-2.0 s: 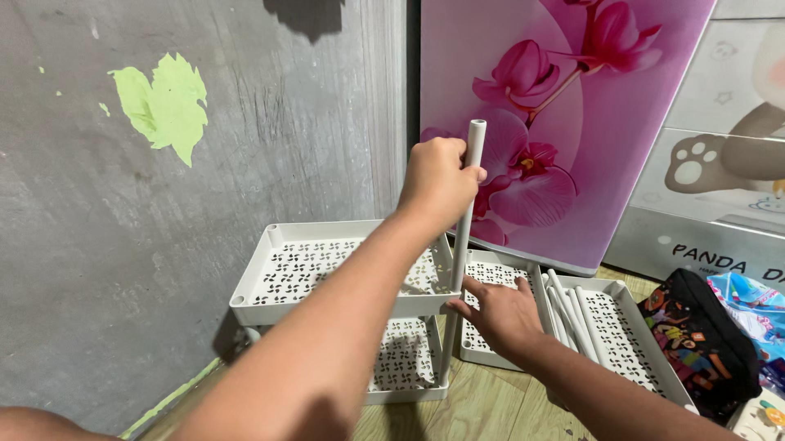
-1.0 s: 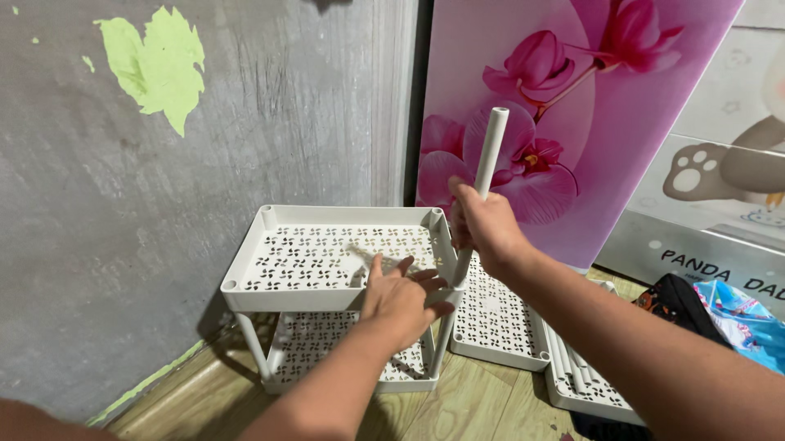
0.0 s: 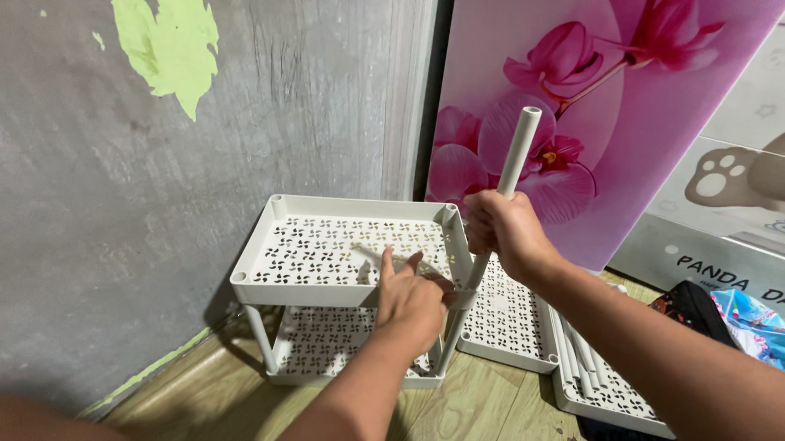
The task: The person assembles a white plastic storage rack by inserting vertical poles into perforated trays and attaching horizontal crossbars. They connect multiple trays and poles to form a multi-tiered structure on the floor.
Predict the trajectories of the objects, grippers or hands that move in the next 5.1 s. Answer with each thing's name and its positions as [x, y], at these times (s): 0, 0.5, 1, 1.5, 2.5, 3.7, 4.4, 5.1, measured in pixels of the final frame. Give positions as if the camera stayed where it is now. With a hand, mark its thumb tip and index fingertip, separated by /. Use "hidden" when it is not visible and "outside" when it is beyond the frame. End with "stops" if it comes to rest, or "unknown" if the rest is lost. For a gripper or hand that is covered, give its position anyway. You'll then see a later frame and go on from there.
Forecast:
white two-tier plastic rack: [353, 292] [353, 294] [347, 306] stops
left hand: [433, 301]/[434, 310] [431, 302]/[433, 313] [426, 318]/[424, 324] [432, 310]/[440, 306] [447, 308]/[442, 307] stops
right hand: [474, 198]/[495, 218] [476, 201]/[494, 223] [477, 198]/[478, 214] [472, 227]/[480, 249] [464, 245]/[484, 264] [466, 255]/[485, 264] [472, 236]/[464, 264] [469, 250]/[466, 262]

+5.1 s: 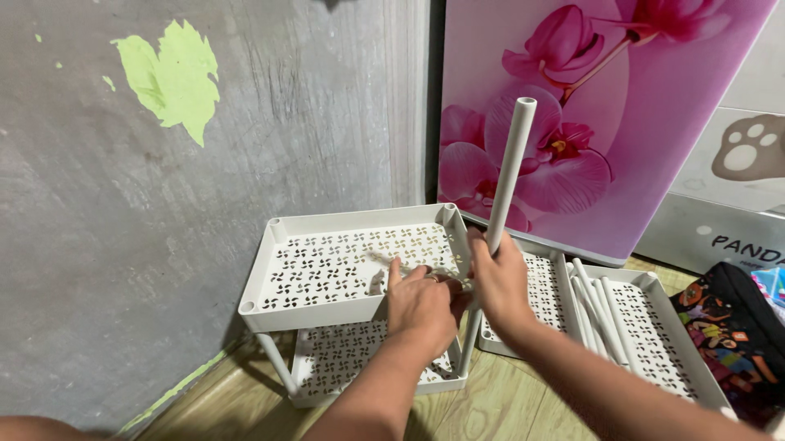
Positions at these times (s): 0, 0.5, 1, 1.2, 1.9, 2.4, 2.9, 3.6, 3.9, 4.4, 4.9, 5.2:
right hand: [475, 239]/[474, 252] [477, 229]/[474, 258] [466, 241]/[487, 257] [471, 238]/[475, 253] [465, 237]/[493, 255] [469, 238]/[474, 253] [471, 227]/[486, 251] [468, 232]/[469, 257] [474, 228]/[471, 255] [465, 236]/[489, 252] [468, 238]/[489, 255] [467, 231]/[481, 250]

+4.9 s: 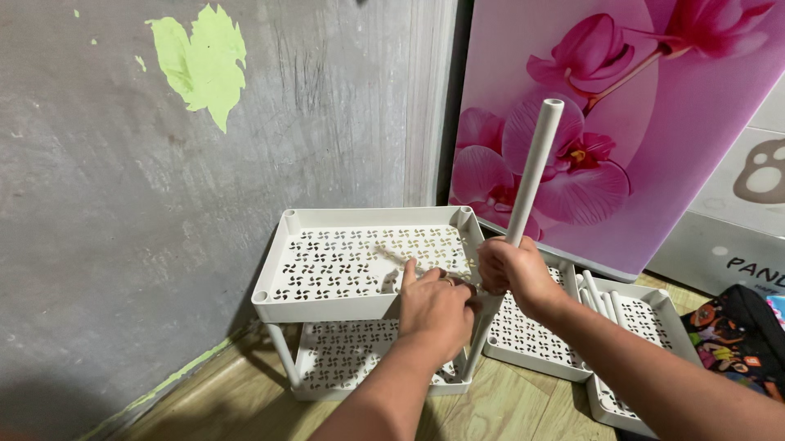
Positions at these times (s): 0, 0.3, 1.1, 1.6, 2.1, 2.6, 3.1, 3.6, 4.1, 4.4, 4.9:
white two-tier plastic rack: [370, 303] [371, 302] [371, 303] [369, 304] [372, 301] [372, 310] [381, 311] [382, 314] [403, 326] [463, 343] [467, 366]
white plastic pole: [524, 200] [530, 197] [524, 197] [521, 198] [522, 193] [521, 202] [526, 202] [521, 206] [498, 123] [474, 86] [447, 90]
left hand: [466, 309]/[462, 309] [461, 308]/[461, 307] [471, 307]/[467, 305] [460, 306]/[471, 297] [471, 304]/[467, 304] [494, 260]/[479, 241] [565, 127]/[566, 121] [562, 192]/[550, 213] [505, 147]/[517, 155] [489, 91]/[501, 108] [465, 93]/[475, 101]
right hand: [486, 247]/[507, 265] [486, 239]/[499, 259] [481, 244]/[511, 261] [488, 243]/[487, 256] [485, 242]/[512, 260] [476, 322]/[476, 275] [481, 313]/[480, 292] [478, 316]/[482, 301] [500, 277]/[490, 294] [516, 244]/[515, 273] [530, 244]/[526, 271]

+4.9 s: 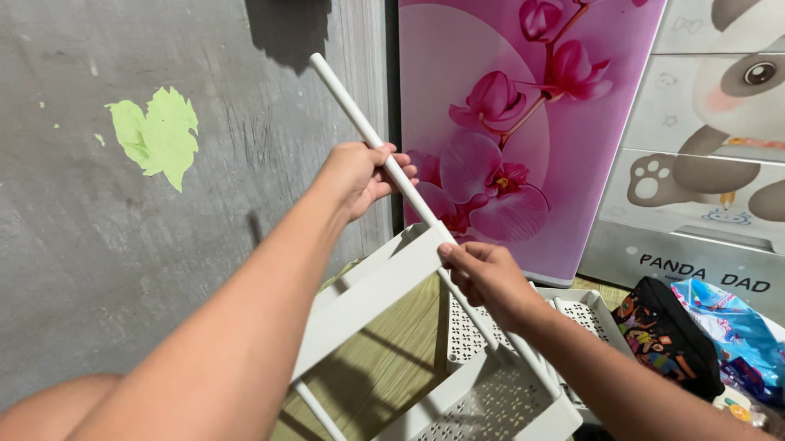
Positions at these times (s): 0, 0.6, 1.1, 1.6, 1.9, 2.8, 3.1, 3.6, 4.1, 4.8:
white two-tier plastic rack: [411, 349] [429, 353] stops
left hand: [386, 143]/[395, 148] [384, 148]/[382, 155] [371, 143]/[372, 148] [361, 140]/[371, 142] [364, 138]/[363, 143] [377, 139]/[372, 144] [377, 137]/[385, 132] [380, 138]/[381, 136] [384, 133]/[380, 136] [352, 132]/[358, 139]
right hand: [445, 247]/[447, 269] [441, 248]/[452, 258] [440, 250]/[447, 256] [444, 250]/[452, 260] [439, 249]/[447, 257] [446, 250]/[456, 260] [455, 246]/[457, 254] [451, 248]/[456, 259] [451, 251]/[459, 259] [441, 248]/[445, 258]

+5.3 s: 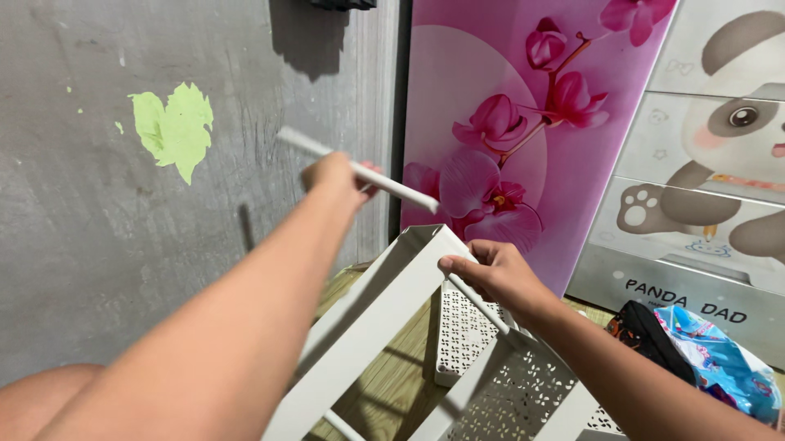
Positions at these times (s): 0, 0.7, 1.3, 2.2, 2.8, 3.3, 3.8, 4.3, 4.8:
white two-tier plastic rack: [427, 360] [448, 348] [399, 331] [373, 300] [364, 299] [372, 306] [361, 335] [424, 355] [432, 365]
white plastic pole: [358, 170] [448, 185] [560, 263] [577, 330] [578, 340] [578, 344] [578, 344] hidden hidden
left hand: [344, 154]/[349, 159] [462, 182]/[452, 184] [440, 272]/[451, 249] [416, 297]/[433, 282] [403, 294]/[418, 287] [425, 306]/[439, 302] [424, 294]/[428, 281] [423, 270]/[421, 252] [424, 272]/[419, 249]
right hand: [444, 263]/[450, 273] [488, 234]/[479, 254] [578, 286]/[570, 290] [594, 348]/[588, 346] [586, 362]/[584, 354] [554, 364]/[551, 367] [462, 312]/[455, 312] [455, 261]/[446, 272] [445, 257]/[438, 276]

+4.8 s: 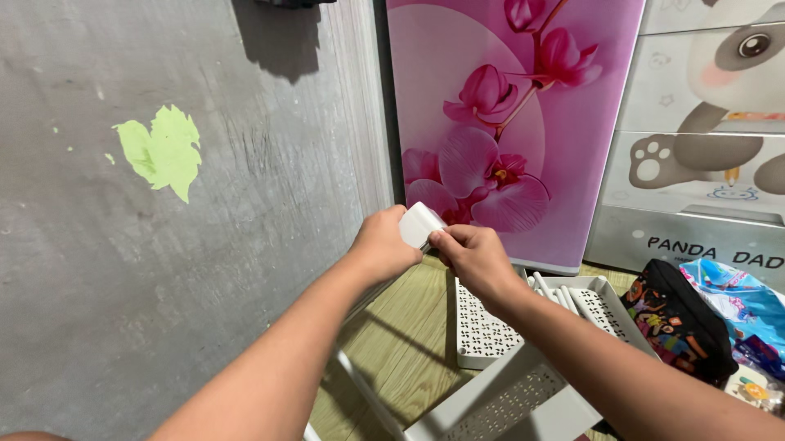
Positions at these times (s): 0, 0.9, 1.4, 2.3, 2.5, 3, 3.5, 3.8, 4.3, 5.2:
white two-tier plastic rack: [435, 341] [440, 339] [445, 338] [455, 331] [454, 333] [451, 333] [424, 334] [439, 332] stops
left hand: [417, 251]/[410, 229] [421, 251]/[416, 225] [423, 251]/[418, 225] [384, 260]/[396, 234] [391, 268]/[405, 237] [385, 261]/[395, 229] [428, 245]/[440, 216] [436, 244]/[448, 214] [435, 245]/[445, 217] [463, 243]/[472, 202]
right hand: [434, 233]/[431, 253] [438, 227]/[434, 244] [449, 217]/[449, 250] [513, 228]/[501, 239] [512, 231]/[501, 243] [506, 229]/[494, 242] [471, 238]/[458, 252] [479, 236]/[465, 254] stops

